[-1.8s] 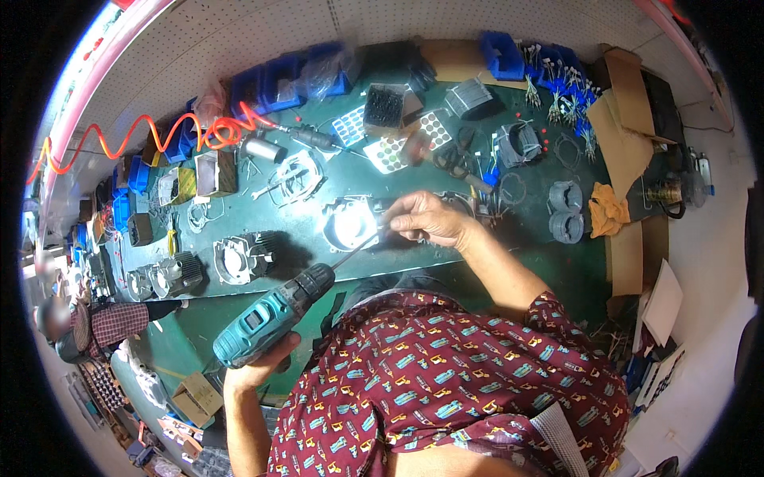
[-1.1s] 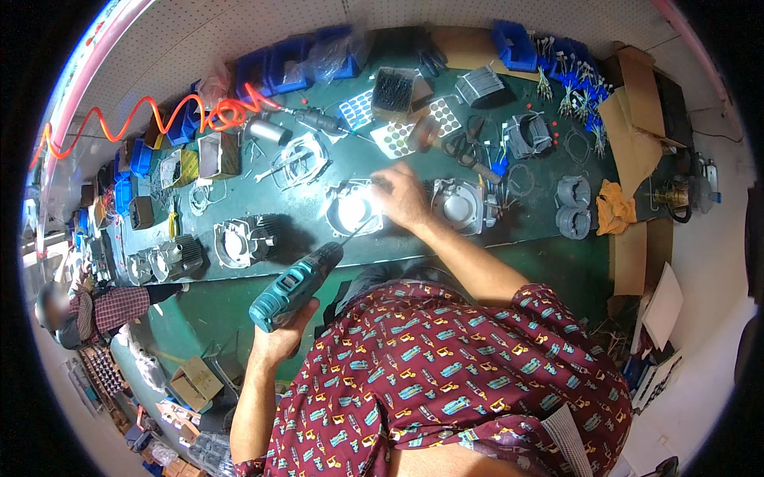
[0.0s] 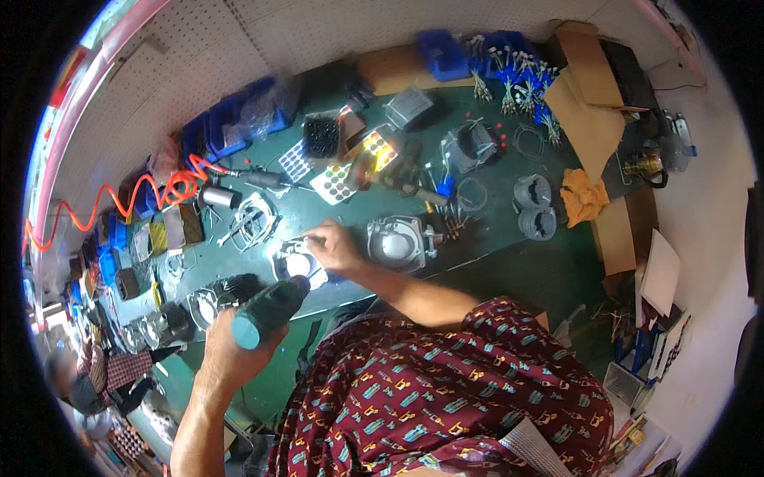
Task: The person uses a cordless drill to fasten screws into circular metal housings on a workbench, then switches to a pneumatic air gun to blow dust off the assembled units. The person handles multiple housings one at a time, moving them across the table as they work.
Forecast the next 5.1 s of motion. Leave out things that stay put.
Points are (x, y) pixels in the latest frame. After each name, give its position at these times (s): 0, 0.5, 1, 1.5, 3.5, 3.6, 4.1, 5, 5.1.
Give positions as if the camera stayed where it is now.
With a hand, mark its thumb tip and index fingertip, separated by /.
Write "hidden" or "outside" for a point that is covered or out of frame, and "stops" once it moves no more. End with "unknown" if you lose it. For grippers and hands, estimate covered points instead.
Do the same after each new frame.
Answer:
teal cordless drill: (270, 310) (260, 327) (266, 370) (270, 396) (246, 351) (247, 349) (259, 339) (264, 344) (266, 346)
left hand: (285, 332)/(275, 315) (280, 349)/(270, 334) (288, 383)/(279, 379) (291, 402)/(285, 405) (262, 367)/(254, 352) (261, 364)/(255, 349) (264, 358)/(254, 337) (265, 366)/(252, 345) (265, 361)/(247, 340)
right hand: (308, 243)/(305, 237) (308, 243)/(306, 235) (344, 197)/(338, 196) (349, 213)/(350, 213) (315, 273)/(298, 272) (316, 274)/(297, 272) (311, 241)/(304, 231) (308, 244)/(298, 238) (309, 243)/(298, 236)

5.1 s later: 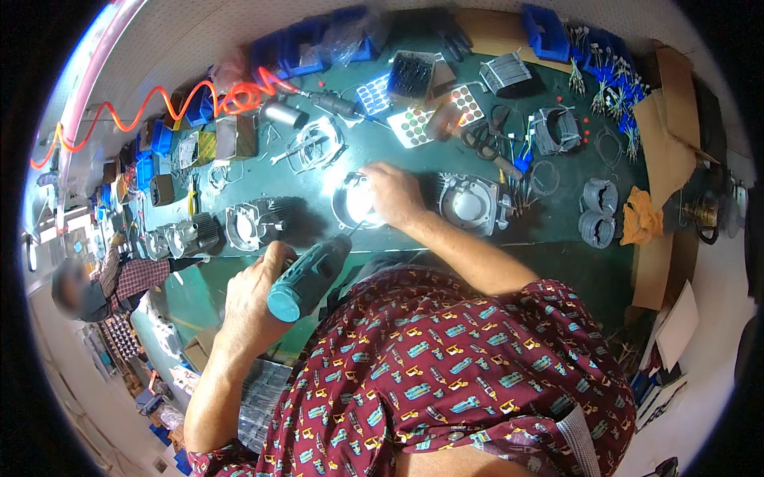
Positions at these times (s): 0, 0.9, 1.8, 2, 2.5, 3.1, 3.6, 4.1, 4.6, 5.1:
teal cordless drill: (308, 278) (305, 261) (285, 286) (271, 300) (300, 339) (278, 350) (247, 337) (205, 333) (182, 332) (173, 331)
left hand: (302, 294)/(289, 268) (304, 284)/(293, 271) (291, 313)/(280, 293) (281, 324)/(272, 308) (327, 356)/(314, 340) (299, 364)/(285, 349) (263, 340)/(259, 331) (215, 339)/(214, 327) (189, 336)/(195, 326) (177, 335)/(187, 327)
right hand: (373, 180)/(363, 170) (364, 210)/(363, 213) (369, 220)/(362, 215) (358, 223)/(346, 209) (406, 119)/(406, 120) (414, 106)/(416, 105) (285, 136)/(285, 125) (195, 242)/(199, 230) (172, 243)/(177, 224) (283, 166)/(284, 167)

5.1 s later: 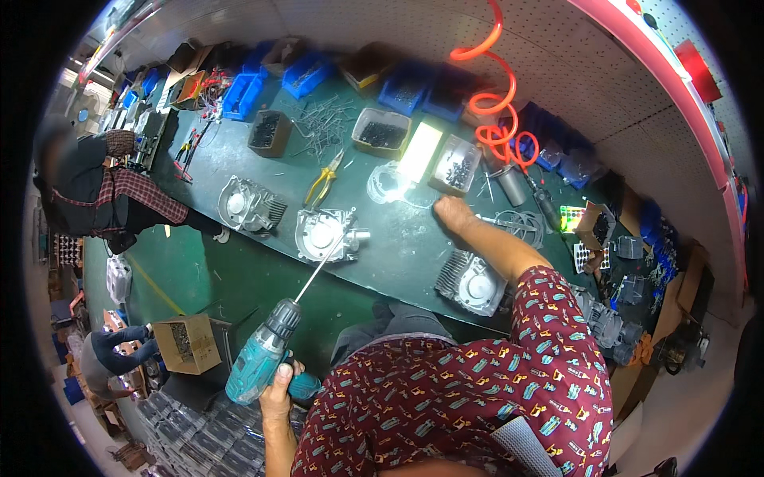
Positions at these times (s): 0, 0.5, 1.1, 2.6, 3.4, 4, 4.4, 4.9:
teal cordless drill: (263, 353) (252, 329) (237, 270) hidden (260, 269) (259, 261) (272, 286) (293, 308)
small black screw: hidden hidden (390, 244) (404, 287) (412, 289) (421, 236) (418, 226) (433, 233)
left hand: (283, 366)/(285, 352) (268, 345)/(275, 331) (245, 295)/(256, 280) unknown
right hand: (446, 210)/(443, 210) (437, 193)/(434, 187) (399, 250)/(400, 236) (409, 293)/(409, 280) (414, 293)/(414, 280) (461, 232)/(464, 229) (449, 248)/(446, 241) (448, 230)/(444, 226)

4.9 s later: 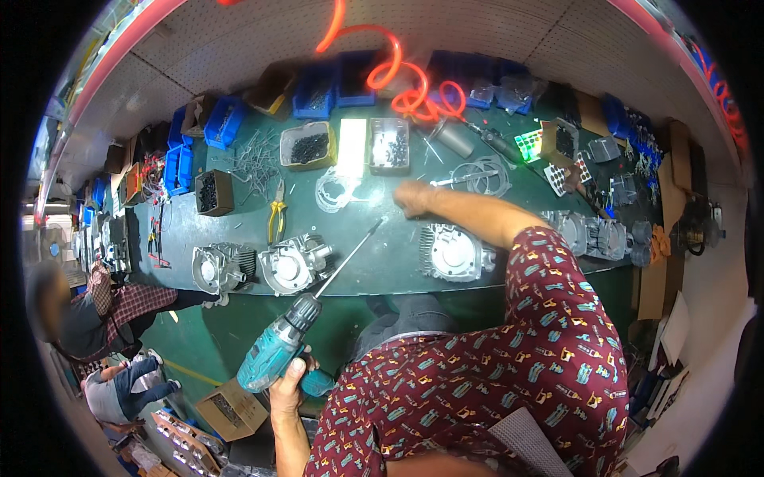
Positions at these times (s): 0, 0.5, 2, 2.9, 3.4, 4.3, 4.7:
teal cordless drill: (278, 346) (291, 340) (501, 326) (522, 279) (530, 277) (497, 295) (489, 299)
small black screw: (378, 223) (450, 254) (590, 289) (600, 248) (605, 226) (586, 232) (574, 241)
left hand: (299, 361)/(300, 346) (311, 366)/(317, 343) (511, 349)/(503, 331) (533, 303)/(523, 290) (547, 299)/(532, 287) (514, 319)/(501, 302) (510, 319)/(490, 307)
right hand: (409, 208)/(404, 205) (461, 261)/(452, 248) (597, 290)/(590, 289) (609, 241)/(602, 251) (614, 223)/(605, 224) (593, 233)/(583, 228) (584, 242)/(571, 237)

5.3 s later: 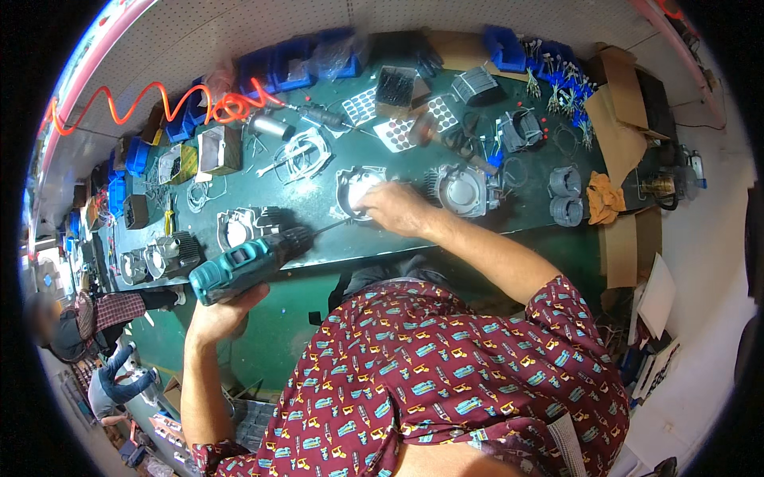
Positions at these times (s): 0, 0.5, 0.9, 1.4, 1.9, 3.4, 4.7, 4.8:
teal cordless drill: (245, 267) (269, 250) (298, 259) (293, 257) (290, 271) (263, 311) (156, 392) (154, 392)
left hand: (264, 292)/(258, 268) (285, 275)/(288, 246) (294, 279)/(282, 260) (309, 279)/(303, 264) (305, 295)/(297, 287) (288, 326)/(278, 315) (162, 389)/(161, 386) (160, 387)/(159, 385)
right hand: (370, 211)/(357, 208) (371, 199)/(360, 188) (376, 183)/(374, 167) (361, 194)/(359, 178) (360, 193)/(357, 179) (377, 191)/(359, 179) (201, 168)/(206, 159) (203, 169)/(207, 159)

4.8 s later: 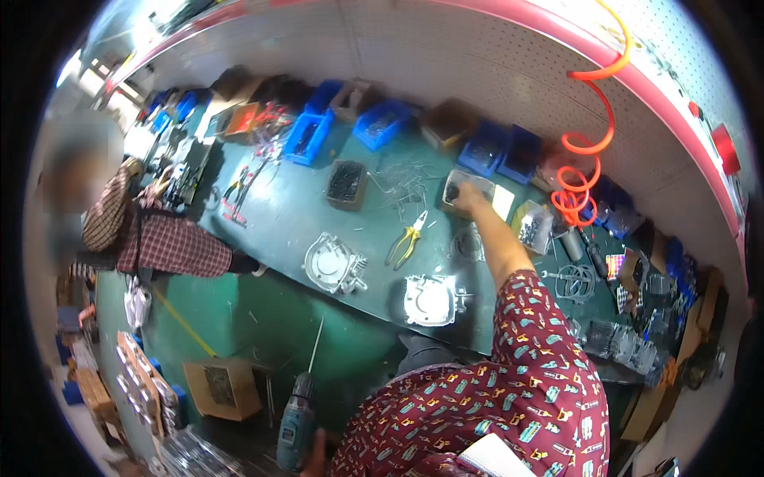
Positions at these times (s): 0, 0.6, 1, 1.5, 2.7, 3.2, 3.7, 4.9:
teal cordless drill: (296, 425) (291, 408) (336, 409) (470, 422) (605, 356) (613, 338) (652, 335) (641, 349)
small black screw: hidden hidden hidden (565, 403) (644, 359) hidden hidden hidden
left hand: (322, 426)/(307, 416) (324, 407)/(312, 396) (359, 422)/(348, 408) (463, 429)/(476, 419) (600, 375)/(604, 362) (611, 355)/(612, 344) (649, 350)/(649, 337) (638, 367)/(640, 350)
right hand: (455, 200)/(459, 191) (476, 185)/(475, 181) (512, 273)/(509, 274) (565, 401)/(564, 397) (649, 359)/(643, 361) (635, 336)/(636, 327) (630, 338)/(632, 326) (650, 343)/(651, 340)

